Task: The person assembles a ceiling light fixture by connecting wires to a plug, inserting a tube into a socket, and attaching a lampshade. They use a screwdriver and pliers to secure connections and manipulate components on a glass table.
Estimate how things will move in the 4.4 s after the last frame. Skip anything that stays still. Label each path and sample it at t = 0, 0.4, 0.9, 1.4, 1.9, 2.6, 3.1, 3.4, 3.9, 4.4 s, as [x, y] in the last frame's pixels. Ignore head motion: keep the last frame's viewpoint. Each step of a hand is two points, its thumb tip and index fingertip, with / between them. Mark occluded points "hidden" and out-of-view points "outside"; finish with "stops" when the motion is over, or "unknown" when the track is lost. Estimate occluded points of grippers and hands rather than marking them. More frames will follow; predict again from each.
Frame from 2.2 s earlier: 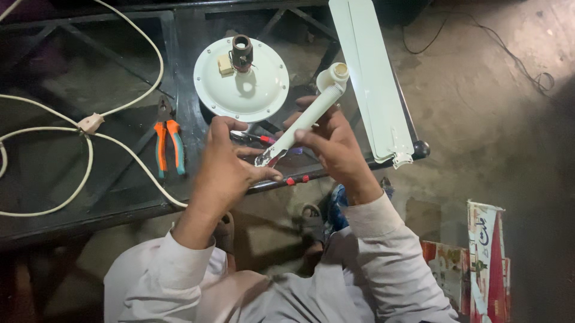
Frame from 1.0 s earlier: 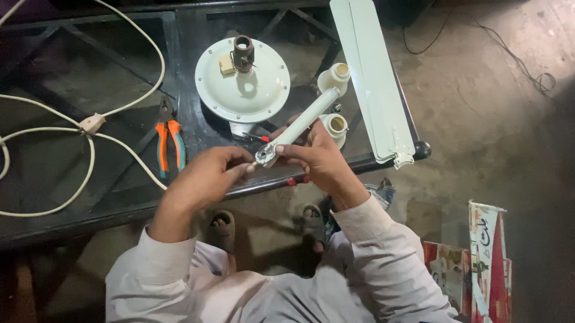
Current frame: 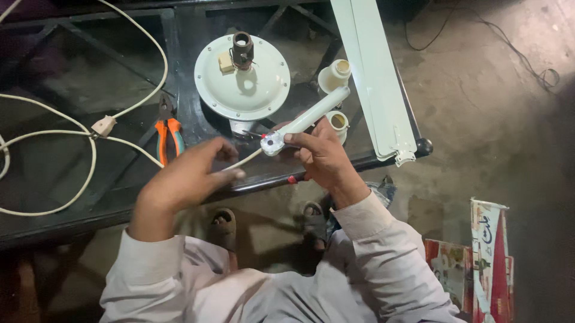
white metal downrod tube: [305, 120] [292, 124] [298, 121] [286, 125] [277, 127] [273, 120] [251, 115] [231, 105] [229, 101] [220, 92]
left hand: [240, 175]/[233, 152] [250, 166]/[244, 148] [234, 169]/[237, 155] [249, 176]/[229, 137] [224, 161]/[227, 142] [240, 165]/[240, 131] [208, 131]/[202, 113] [178, 110]/[181, 106] [170, 105]/[170, 96] [162, 99]/[162, 93]
right hand: [287, 137]/[286, 124] [276, 146]/[279, 126] [280, 139]/[288, 120] [269, 142]/[271, 124] [263, 146]/[264, 124] [259, 134]/[265, 116] [331, 94]/[315, 91] [333, 95]/[329, 93] [351, 90]/[348, 88] [360, 88]/[356, 85]

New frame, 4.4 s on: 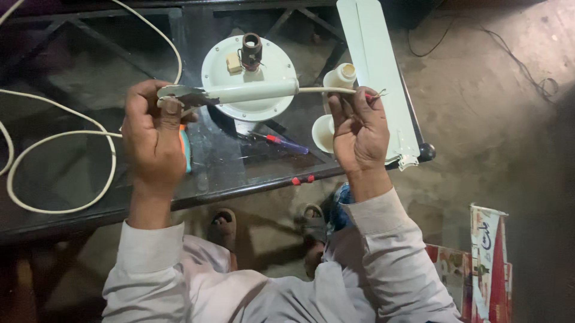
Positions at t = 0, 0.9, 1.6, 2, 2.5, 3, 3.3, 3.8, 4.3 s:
white metal downrod tube: [234, 92] [199, 98] [166, 93] [148, 79] [175, 75] [197, 90] stops
white power cord with plug: [108, 134] [83, 132] [47, 141] [37, 141] [85, 145] [84, 147] [83, 145] [83, 143] [90, 141]
left hand: [173, 98]/[173, 92] [135, 96]/[135, 86] [134, 103]/[89, 79] [112, 92]/[68, 71] [143, 79]/[110, 58] [165, 101]/[134, 78] [264, 131]/[270, 115] [274, 133]/[279, 119] [276, 134]/[281, 122]
right hand: [365, 92]/[362, 89] [311, 117]/[317, 110] [281, 134]/[281, 123] [273, 139]/[271, 131] [279, 130]/[278, 125] [291, 126]/[291, 123] [285, 131]/[285, 125] [287, 142]/[286, 132] [346, 124]/[359, 97]

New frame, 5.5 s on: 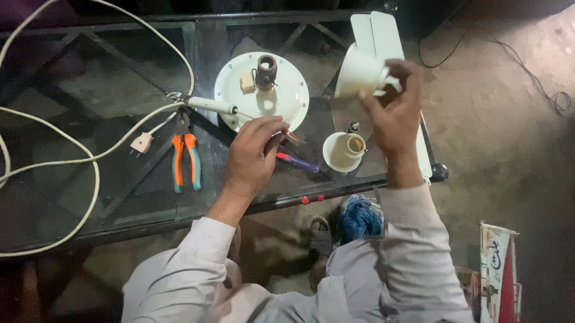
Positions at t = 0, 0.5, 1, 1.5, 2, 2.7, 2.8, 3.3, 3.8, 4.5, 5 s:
white metal downrod tube: [205, 103] [205, 103] [205, 103] [205, 103] [205, 103] [225, 126] [224, 128] [225, 119] [219, 117] [215, 128] [211, 134]
white power cord with plug: [93, 159] [84, 165] [89, 162] [93, 167] [95, 166] [88, 167] [87, 169] [93, 164] [101, 159] [107, 160] [104, 157]
white bell-shaped canopy cup: [362, 74] [293, 134] [289, 130] [272, 131] [245, 128] [199, 126] [202, 124] [190, 123] [183, 120] [185, 127] [168, 123]
left hand: [279, 138]/[283, 123] [271, 144]/[280, 114] [283, 150]/[268, 110] [282, 144]/[267, 115] [262, 135]/[228, 112] [236, 140]/[197, 107] [235, 135]/[211, 101] [215, 128]/[189, 96] [202, 129]/[189, 102] [196, 139]/[175, 102] [303, 164]/[316, 150]
right hand: [360, 97]/[387, 64] [299, 156]/[313, 120] [291, 154]/[308, 119] [295, 149]/[301, 135] [311, 139]/[308, 134] [326, 130]/[321, 127] [327, 130]/[322, 127] [369, 114]/[364, 113] [365, 113]/[359, 114] [333, 133]/[330, 135] [322, 157]/[321, 157]

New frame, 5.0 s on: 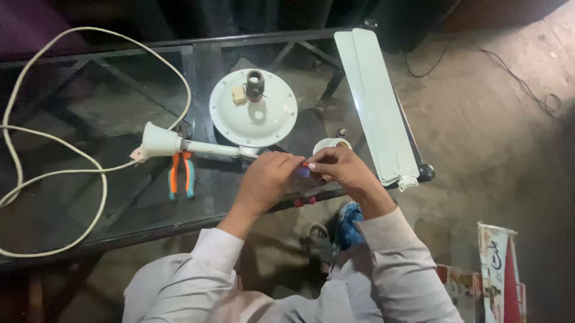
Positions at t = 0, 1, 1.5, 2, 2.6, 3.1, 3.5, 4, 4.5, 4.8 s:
white metal downrod tube: [203, 147] [203, 147] [203, 147] [203, 147] [203, 147] [203, 147] [203, 147] [203, 147] [177, 139] [170, 135]
white power cord with plug: [102, 170] [104, 167] [105, 165] [99, 164] [99, 165] [94, 164] [93, 164] [93, 162] [86, 156] [90, 156]
white bell-shaped canopy cup: [332, 146] [327, 158] [339, 143] [328, 144] [314, 148] [293, 140] [288, 148] [274, 148] [240, 145] [231, 146]
left hand: [291, 171]/[302, 158] [298, 163]/[302, 153] [293, 156]/[294, 145] [285, 155]/[288, 143] [288, 150]/[288, 138] [273, 143]/[271, 126] [269, 149]/[274, 131] [268, 173]/[267, 128] [238, 163]/[236, 125] [228, 157]/[223, 117]
right hand: [311, 165]/[310, 165] [327, 176]/[335, 141] [328, 159]/[343, 121] [326, 171]/[329, 127] [311, 173]/[319, 123] [301, 172]/[315, 115] [299, 155]/[314, 113] [277, 145]/[303, 101] [311, 127]/[354, 79] [322, 122]/[362, 80]

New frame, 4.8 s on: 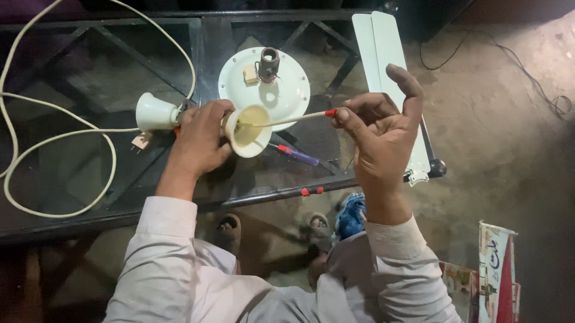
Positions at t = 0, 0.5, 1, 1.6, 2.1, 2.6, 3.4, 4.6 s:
white metal downrod tube: [182, 115] [178, 117] [213, 111] [179, 123] [182, 121] [202, 115] stops
white power cord with plug: [101, 131] [100, 132] [108, 125] [110, 126] [112, 124] [116, 124] [121, 120] [116, 124]
white bell-shaped canopy cup: [246, 130] [240, 127] [208, 109] [216, 108] [214, 105] [231, 114] stops
round white fan motor housing: [264, 88] [264, 88] [264, 88] [264, 88] [264, 88] [264, 88] [267, 91] [302, 133]
left hand: [239, 143]/[237, 100] [228, 145]/[222, 102] [202, 134]/[188, 90] [227, 128]/[218, 107] [225, 137]/[228, 103] [331, 156]/[331, 112] [284, 116]/[288, 100] [287, 111]/[290, 98]
right hand: [344, 111]/[390, 68] [353, 117]/[373, 89] [399, 105]/[423, 84] [387, 104]/[408, 84] [384, 105]/[408, 81] [351, 124]/[372, 96] [295, 117]/[301, 110] [334, 137]/[353, 126]

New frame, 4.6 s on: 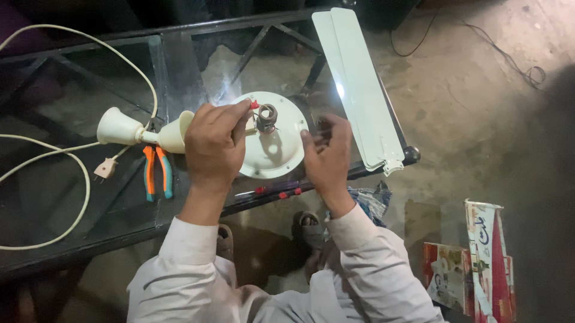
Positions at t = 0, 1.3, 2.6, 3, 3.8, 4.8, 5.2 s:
white power cord with plug: [65, 151] [74, 149] [76, 148] [73, 149] [68, 148] [61, 154] [64, 153]
left hand: [246, 115]/[247, 102] [257, 122]/[263, 107] [240, 102]/[241, 98] [249, 108]/[251, 100] [232, 133]/[229, 123] [254, 141]/[251, 139] [255, 141]/[252, 137]
right hand: [302, 135]/[319, 122] [269, 131]/[272, 122] [266, 130]/[272, 125] [264, 136]/[268, 133] [276, 134]/[275, 141] [279, 136]/[285, 127] [265, 140]/[261, 129]

